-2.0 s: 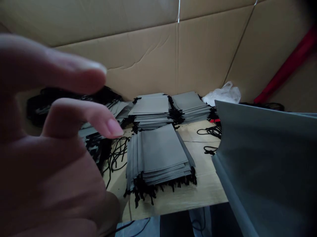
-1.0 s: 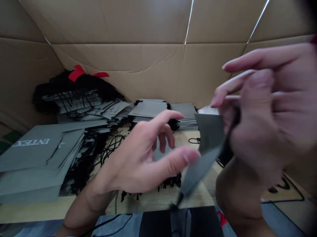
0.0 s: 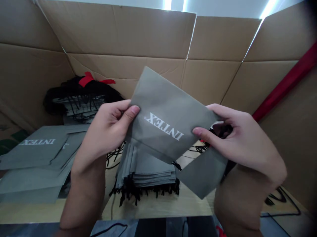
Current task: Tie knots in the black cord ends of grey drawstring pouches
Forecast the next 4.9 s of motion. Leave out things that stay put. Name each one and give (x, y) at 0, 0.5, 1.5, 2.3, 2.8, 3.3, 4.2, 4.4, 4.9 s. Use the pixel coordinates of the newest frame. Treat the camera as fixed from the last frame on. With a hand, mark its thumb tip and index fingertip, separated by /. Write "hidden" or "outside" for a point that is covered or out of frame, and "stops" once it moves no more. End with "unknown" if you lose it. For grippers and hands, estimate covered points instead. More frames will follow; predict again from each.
grey INTEX drawstring pouch: (168, 118) (160, 109) (169, 157) (170, 161) (170, 163) (160, 168) (161, 168) (151, 176) (151, 175)
grey INTEX drawstring pouch: (204, 171) (200, 161) (195, 176) (194, 166) (188, 172) (186, 175) (183, 171) (178, 178) (178, 184)
left hand: (144, 107)/(137, 124) (145, 102)/(139, 115) (174, 134)/(180, 130) (173, 133)/(176, 132) (168, 135)/(176, 134) (167, 143)/(168, 142) (167, 140)/(170, 144) (167, 142)/(170, 143) (172, 145)/(166, 142)
right hand: (189, 132)/(194, 123) (189, 132)/(185, 125) (175, 135)/(183, 133) (181, 130)/(180, 132) (181, 133)/(178, 134) (179, 141)/(175, 141) (178, 139)/(176, 141) (178, 143)/(177, 143) (177, 143)/(178, 141)

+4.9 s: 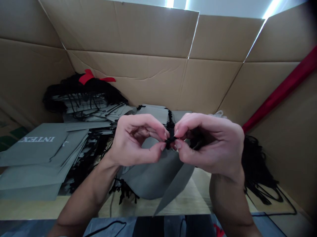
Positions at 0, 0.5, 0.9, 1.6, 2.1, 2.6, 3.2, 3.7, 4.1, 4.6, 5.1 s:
grey INTEX drawstring pouch: (151, 174) (165, 159) (165, 167) (160, 178) (153, 193) (146, 204) (165, 180) (171, 173) (170, 173) (172, 181) (182, 197)
grey INTEX drawstring pouch: (177, 183) (189, 166) (196, 182) (207, 184) (194, 180) (190, 188) (206, 190) (204, 187) (201, 187) (202, 190) (192, 182)
left hand: (172, 145)/(166, 142) (177, 140)/(178, 139) (177, 146)/(179, 151) (168, 146)/(169, 148) (177, 149)/(170, 152) (168, 148)/(161, 163) (178, 141)/(163, 152) (181, 142)/(170, 151) (166, 145)/(175, 147) (168, 156)/(176, 155) (169, 148)/(169, 152)
right hand: (177, 143)/(178, 141) (184, 136)/(188, 131) (173, 151)/(179, 145) (177, 150)/(188, 129) (173, 145)/(179, 133) (173, 141)/(181, 138) (177, 146)/(184, 133) (180, 140)/(182, 142) (181, 143)/(181, 143) (181, 146)/(180, 149) (183, 145)/(185, 153)

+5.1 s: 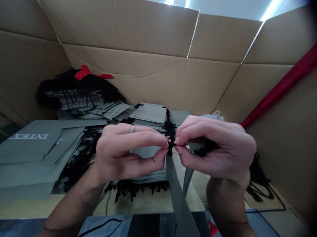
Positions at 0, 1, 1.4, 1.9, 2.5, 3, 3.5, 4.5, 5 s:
grey INTEX drawstring pouch: (178, 194) (153, 189) (151, 179) (135, 204) (146, 191) (154, 180) (158, 175) (151, 181) (154, 183)
grey INTEX drawstring pouch: (188, 179) (190, 172) (189, 183) (194, 197) (192, 186) (191, 182) (199, 184) (186, 171) (193, 184)
left hand: (166, 146)/(166, 150) (173, 143)/(173, 145) (167, 146)/(166, 152) (165, 165)/(167, 171) (167, 150)/(162, 159) (167, 145)/(161, 156) (165, 143)/(160, 155) (169, 147)/(153, 163) (166, 143)/(162, 159)
right hand: (180, 143)/(182, 151) (174, 153)/(178, 126) (165, 154)/(173, 146) (172, 179)/(177, 162) (167, 158)/(175, 144) (170, 145)/(177, 138) (173, 147)/(176, 131) (168, 136)/(180, 140) (162, 152)/(170, 147)

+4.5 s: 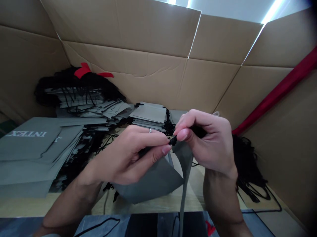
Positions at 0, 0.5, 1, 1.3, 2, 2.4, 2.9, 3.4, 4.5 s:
grey INTEX drawstring pouch: (151, 181) (154, 183) (157, 198) (152, 202) (156, 201) (149, 206) (157, 195) (158, 202) (148, 207)
grey INTEX drawstring pouch: (186, 171) (192, 184) (199, 194) (194, 191) (188, 177) (186, 189) (196, 189) (198, 192) (190, 198)
left hand: (169, 147)/(153, 163) (166, 143)/(162, 159) (169, 150)/(154, 167) (170, 149)/(158, 164) (168, 145)/(162, 159) (168, 154)/(152, 172) (165, 148)/(162, 162) (167, 150)/(160, 166) (161, 153)/(153, 170)
right hand: (168, 136)/(180, 140) (161, 151)/(170, 147) (167, 148)/(173, 145) (178, 159)/(171, 133) (175, 151)/(181, 137) (175, 146)/(177, 141) (166, 156)/(173, 147) (172, 143)/(178, 144) (167, 161)/(171, 149)

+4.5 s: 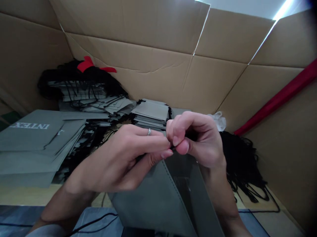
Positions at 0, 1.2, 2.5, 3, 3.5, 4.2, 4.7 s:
grey INTEX drawstring pouch: (151, 201) (159, 168) (160, 163) (158, 154) (162, 134) (163, 139) (171, 139)
grey INTEX drawstring pouch: (194, 194) (189, 168) (194, 180) (193, 175) (197, 163) (200, 165) (208, 161)
left hand: (165, 149)/(156, 165) (164, 134)/(162, 145) (169, 134)/(168, 142) (166, 121)/(173, 124) (160, 108)/(162, 107) (160, 131)/(151, 130) (153, 122)/(145, 123)
right hand: (171, 157)/(175, 145) (171, 126)/(180, 127) (171, 129)/(177, 128) (176, 123)/(176, 120) (176, 131)/(183, 136) (181, 127)/(181, 117) (202, 119)/(203, 122)

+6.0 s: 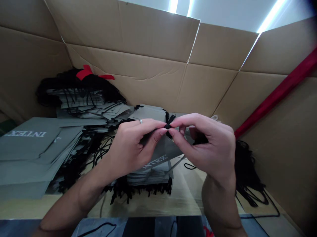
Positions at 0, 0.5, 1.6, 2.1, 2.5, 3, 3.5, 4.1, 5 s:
grey INTEX drawstring pouch: (156, 151) (150, 161) (141, 171) (141, 176) (136, 181) (145, 174) (156, 149) (155, 178) (155, 172)
grey INTEX drawstring pouch: (178, 161) (177, 173) (190, 183) (168, 179) (170, 178) (173, 178) (176, 174) (194, 190) (185, 177)
left hand: (167, 131)/(171, 131) (163, 136)/(171, 136) (158, 152)/(158, 150) (156, 144)/(156, 150) (154, 144)/(158, 148) (158, 145)/(162, 148) (160, 134)/(167, 136) (164, 148)/(163, 164) (168, 145)/(167, 147)
right hand: (174, 129)/(171, 130) (172, 136)/(171, 135) (160, 153)/(162, 148) (167, 141)/(164, 142) (167, 145)/(167, 145) (170, 144)/(168, 143) (167, 145)/(172, 130) (164, 163)/(173, 149) (174, 139)/(181, 141)

